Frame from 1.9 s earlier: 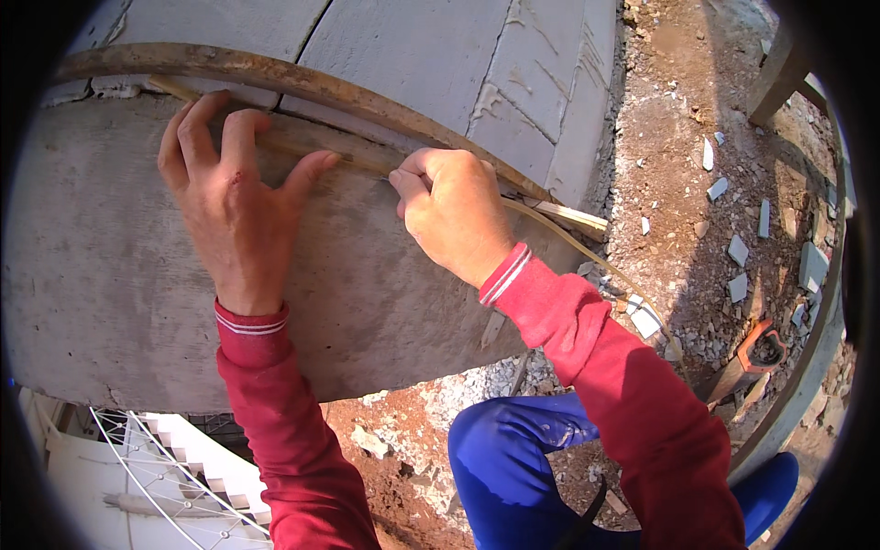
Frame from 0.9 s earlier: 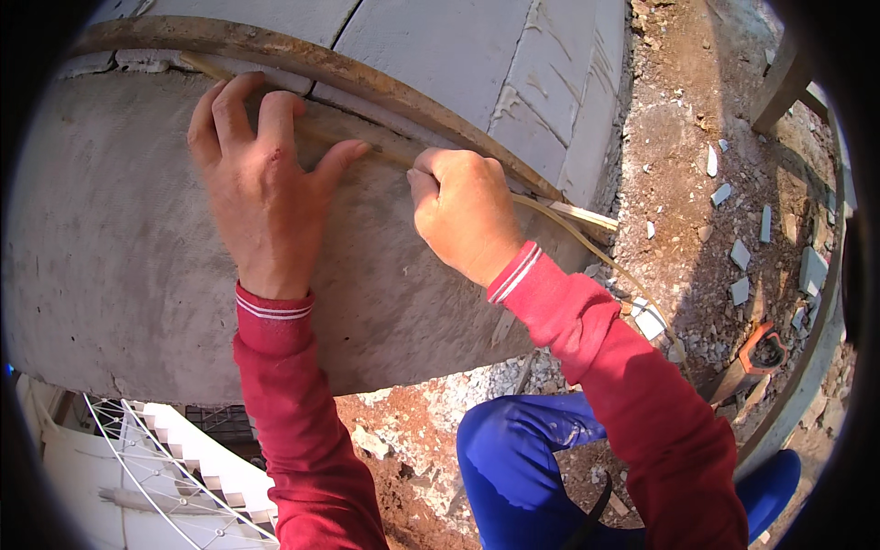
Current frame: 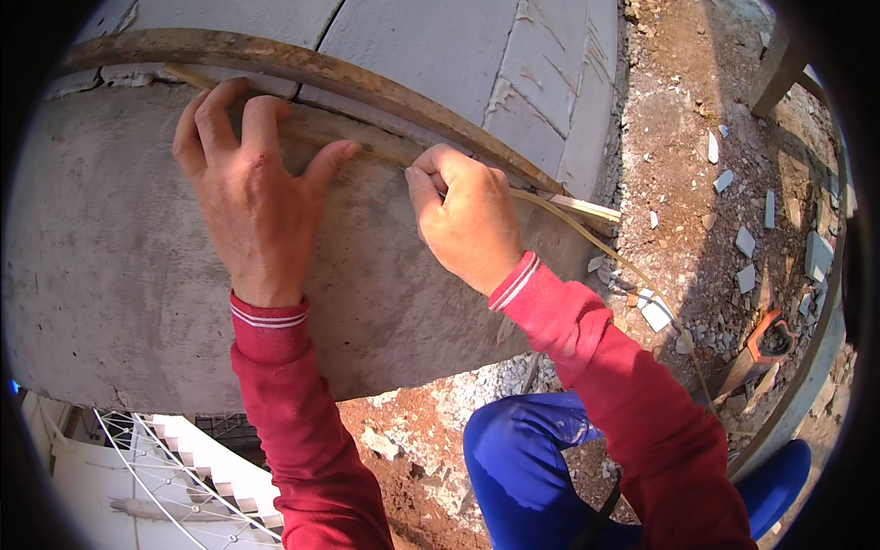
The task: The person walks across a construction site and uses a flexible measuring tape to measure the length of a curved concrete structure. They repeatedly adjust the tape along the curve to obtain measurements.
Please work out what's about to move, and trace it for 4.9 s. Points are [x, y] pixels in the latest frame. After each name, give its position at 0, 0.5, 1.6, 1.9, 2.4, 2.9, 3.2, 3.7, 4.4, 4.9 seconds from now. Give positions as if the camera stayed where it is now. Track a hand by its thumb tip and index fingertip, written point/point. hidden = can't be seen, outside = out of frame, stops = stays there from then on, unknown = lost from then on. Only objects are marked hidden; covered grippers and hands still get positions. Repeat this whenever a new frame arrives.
long yellowish translucent hose: [388, 154] [386, 157] [400, 160] [404, 161] [383, 157] [424, 167] [415, 178] [415, 317] [553, 421] [711, 415]
small metal nail: [403, 169] hidden [409, 169] [404, 198] [395, 254] [386, 317] [448, 209] [475, 304] [696, 393] [777, 425]
right hand: [421, 172]/[424, 182] [414, 174]/[419, 183] [421, 196]/[427, 201] [432, 197]/[436, 205] [419, 175]/[420, 190] [399, 313]/[403, 316] [468, 213]/[472, 209] [488, 319]/[487, 317] [589, 410]/[593, 396] [773, 432]/[777, 424]

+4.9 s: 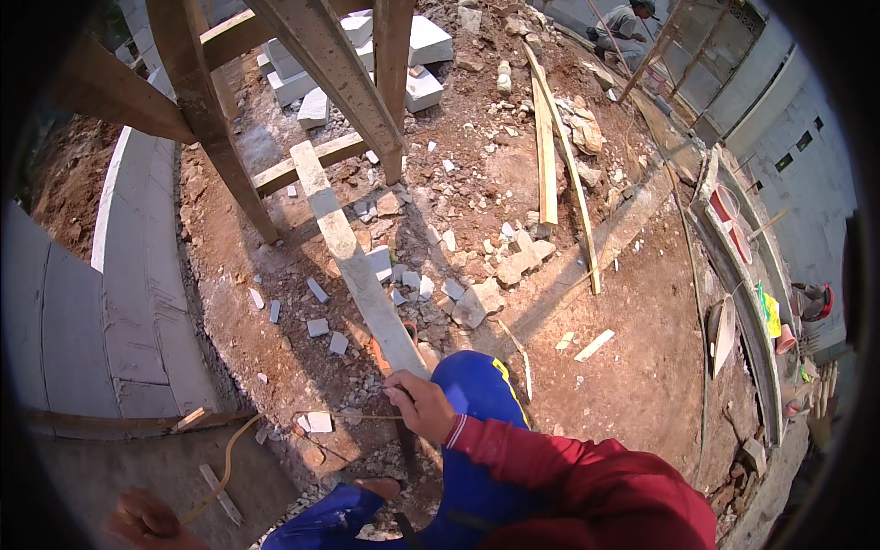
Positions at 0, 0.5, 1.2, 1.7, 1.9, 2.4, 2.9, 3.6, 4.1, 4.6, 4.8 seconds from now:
long yellowish translucent hose: [230, 451] [252, 509] [276, 464] [271, 460] [262, 477] [245, 485] [243, 484] [240, 485] [228, 481] [231, 495] [227, 475]
small metal nail: [385, 389] hidden hidden hidden [258, 449] [117, 442] [110, 440] [111, 440] [110, 437] [116, 440] [244, 423]
left hand: [108, 508]/[142, 515] outside [299, 505]/[316, 511] [302, 505]/[318, 511] [301, 499]/[314, 505] [290, 484]/[300, 484] [283, 482]/[299, 485] [282, 484]/[297, 488] [278, 489]/[293, 492] [267, 497]/[286, 496] [251, 502]/[273, 507]
right hand: [388, 395]/[386, 389] [397, 374]/[396, 375] [400, 391]/[399, 393] [376, 402]/[373, 399] [264, 446]/[261, 442] [119, 441]/[121, 435] [113, 440]/[115, 435] [114, 440]/[119, 438] [116, 439]/[123, 439] [124, 437]/[126, 432] [251, 427]/[255, 429]

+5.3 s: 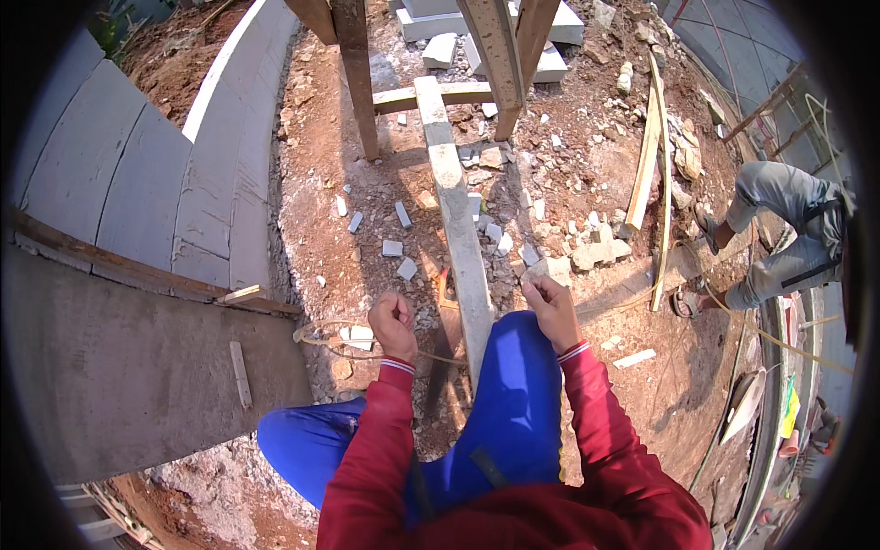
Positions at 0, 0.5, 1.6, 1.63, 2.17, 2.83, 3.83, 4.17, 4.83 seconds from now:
long yellowish translucent hose: [360, 356] [362, 361] [441, 326] [440, 327] [570, 307] [511, 260] [372, 347] [429, 368] [489, 293]
left hand: [387, 295]/[398, 311] [441, 294]/[459, 294] [379, 288]/[390, 290] [386, 288]/[396, 290] [424, 295]/[434, 294] [448, 271]/[451, 263] unknown
right hand: [524, 289]/[526, 297] [474, 308]/[471, 305] [494, 272]/[490, 275] [490, 271]/[487, 276] [476, 295]/[467, 295] [538, 257]/[530, 266] [551, 240]/[553, 236] [532, 292]/[531, 239] [586, 282]/[586, 279]

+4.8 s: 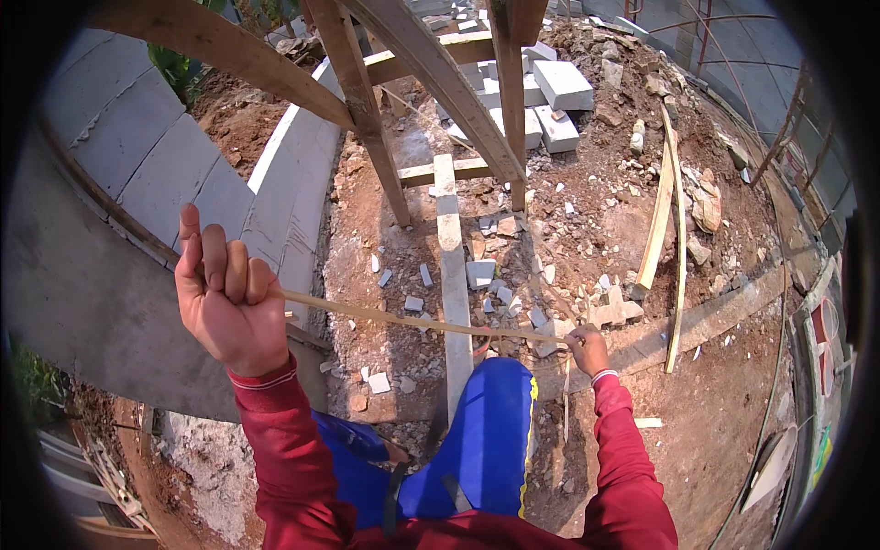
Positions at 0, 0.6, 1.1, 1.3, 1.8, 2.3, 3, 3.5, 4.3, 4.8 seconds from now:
long yellowish translucent hose: [426, 323] [486, 274] [536, 259] [594, 190] [518, 170] [438, 157] [388, 149] [357, 145] [247, 244] [194, 273]
left hand: [196, 246]/[198, 205] [239, 237]/[245, 198] [516, 155]/[527, 150] [476, 162]/[485, 158] [469, 88]/[481, 87] [412, 118]/[421, 120] [334, 141]/[340, 139] [341, 131]/[347, 129] [169, 283]/[193, 290] [95, 346]/[120, 352]
right hand: [570, 337]/[571, 334] [647, 155]/[640, 135] [544, 215]/[539, 210] [589, 149]/[587, 145] [542, 99]/[540, 98] [471, 175]/[469, 169] [376, 123]/[378, 128] [389, 135]/[391, 139] [452, 334]/[451, 340] [456, 331]/[457, 336]

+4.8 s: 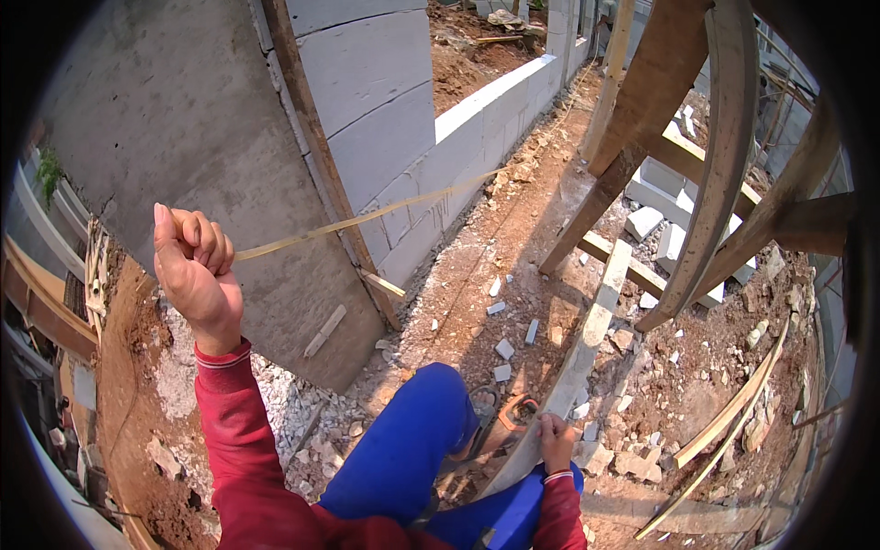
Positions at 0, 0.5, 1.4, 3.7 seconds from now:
long yellowish translucent hose: [371, 214] [334, 159] [351, 158] [329, 232]
left hand: [154, 210]/[189, 242] [154, 138]/[168, 172] [171, 153]/[180, 172] [132, 147]/[155, 175]
right hand: [544, 418]/[539, 420] [540, 415]/[534, 421] [542, 416]/[540, 420] [547, 370]/[556, 369]

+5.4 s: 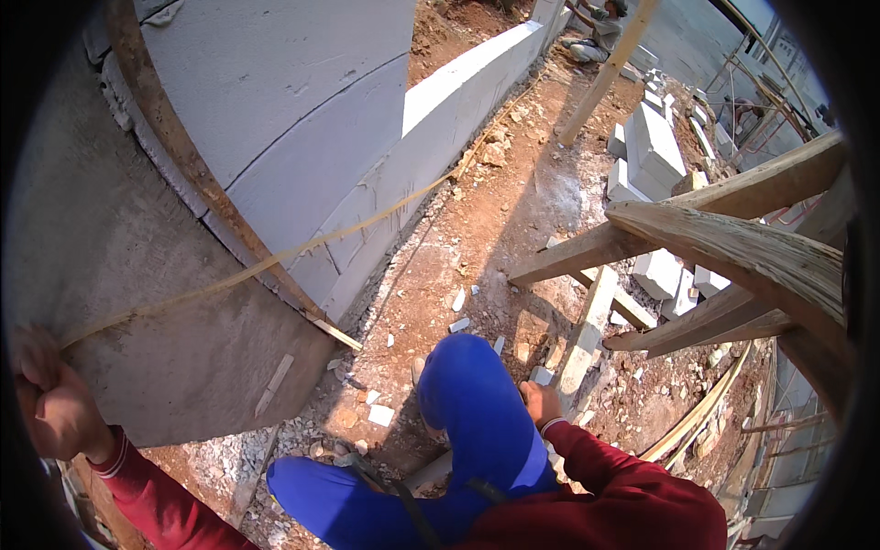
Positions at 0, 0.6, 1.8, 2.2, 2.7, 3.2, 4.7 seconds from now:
long yellowish translucent hose: hidden [234, 464] [177, 271] [185, 254] [197, 271] [216, 285] [214, 279]
right hand: [516, 392]/[525, 394] [339, 331]/[327, 280] [285, 317]/[282, 303] [279, 318]/[279, 306] [270, 331]/[269, 312] [283, 332]/[282, 322] [268, 334]/[269, 324]

